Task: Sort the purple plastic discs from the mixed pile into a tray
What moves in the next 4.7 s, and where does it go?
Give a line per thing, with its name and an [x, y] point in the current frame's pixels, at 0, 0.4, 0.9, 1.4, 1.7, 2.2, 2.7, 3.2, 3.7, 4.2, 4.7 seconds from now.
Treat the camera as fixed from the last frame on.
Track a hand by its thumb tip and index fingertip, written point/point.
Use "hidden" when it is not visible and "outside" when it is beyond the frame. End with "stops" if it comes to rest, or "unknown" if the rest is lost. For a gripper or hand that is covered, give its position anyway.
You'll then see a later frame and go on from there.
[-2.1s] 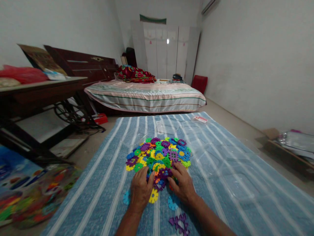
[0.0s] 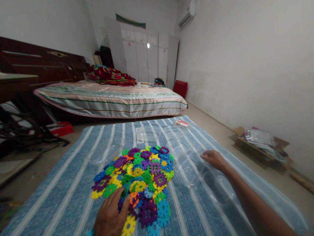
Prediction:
clear plastic tray: [217, 184] [218, 184] [217, 184] [217, 183] [218, 184] [220, 184] [220, 185] [219, 184] [213, 175] [204, 171] [187, 173]
right hand: [202, 155]/[202, 158] [201, 158]/[202, 161] [202, 159]/[203, 162] [201, 158]/[203, 163] [201, 158]/[205, 163] [206, 161]/[211, 167] [207, 161]/[211, 167] [207, 164]/[208, 166] [199, 146]/[202, 150] [204, 144]/[205, 148] [196, 170]/[197, 173]

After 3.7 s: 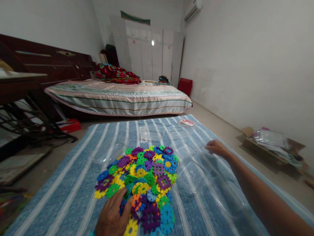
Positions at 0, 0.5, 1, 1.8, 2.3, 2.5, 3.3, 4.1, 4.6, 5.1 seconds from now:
clear plastic tray: [220, 178] [211, 173] [191, 179] [158, 227] [143, 228] outside outside outside outside outside
clear plastic tray: [107, 155] [107, 155] [107, 155] [86, 193] outside outside hidden outside outside outside
right hand: [205, 147]/[208, 151] [211, 145]/[211, 150] [204, 176]/[204, 178] outside outside outside outside outside outside outside

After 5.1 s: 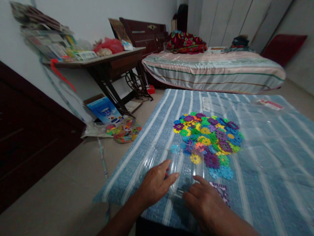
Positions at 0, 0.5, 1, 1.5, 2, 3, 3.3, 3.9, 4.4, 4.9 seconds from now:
clear plastic tray: [187, 173] [188, 175] [187, 175] [187, 174] [187, 173] [142, 151] [181, 175] [227, 193] [224, 199] [214, 200]
clear plastic tray: [155, 167] [156, 165] [156, 165] [156, 164] [157, 163] [167, 173] [176, 171] stops
left hand: [177, 174]/[175, 168] [173, 165]/[175, 170] [176, 164]/[176, 162] [176, 161]/[176, 161] [178, 161]/[178, 164] [134, 146]/[135, 148] [169, 155]/[167, 151] [202, 173]/[197, 150] [206, 173]/[204, 153] [197, 181]/[191, 177]
right hand: [190, 198]/[188, 206] [190, 201]/[189, 208] [189, 202]/[189, 211] [188, 203]/[189, 210] [188, 203]/[188, 208] [170, 209]/[173, 208] [201, 206]/[196, 203] [203, 151]/[198, 146] [241, 169]/[235, 162] [222, 167]/[220, 169]

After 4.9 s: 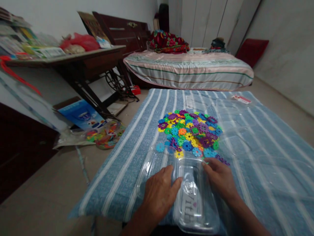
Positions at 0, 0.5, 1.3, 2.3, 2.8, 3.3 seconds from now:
clear plastic tray: [195, 193] [193, 184] [192, 182] [198, 183] [195, 180] [196, 181]
left hand: [179, 178]/[174, 175] [174, 174]/[172, 173] [172, 171]/[171, 180] [178, 173]/[176, 180] [178, 173]/[177, 180] [180, 176]/[176, 179]
right hand: [202, 162]/[201, 164] [200, 157]/[198, 158] [200, 155]/[198, 157] [204, 154]/[203, 158] stops

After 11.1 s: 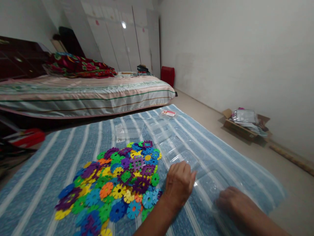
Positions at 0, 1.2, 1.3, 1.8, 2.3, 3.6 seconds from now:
clear plastic tray: [181, 159] [173, 176] stops
clear plastic tray: [213, 188] [202, 194] [202, 201] stops
purple triangular plastic piece: [162, 204] [162, 204] [162, 204] [162, 204] [166, 204] [188, 169]
left hand: [192, 172]/[190, 173] [132, 228]/[139, 220] [120, 220]/[125, 211] [103, 203]/[104, 195] [99, 204]/[100, 198] [98, 205]/[99, 199]
right hand: [222, 204]/[221, 213] [214, 216]/[200, 206] [202, 221]/[192, 214] outside/[147, 235] [147, 234]/[144, 235] [163, 217]/[159, 213]

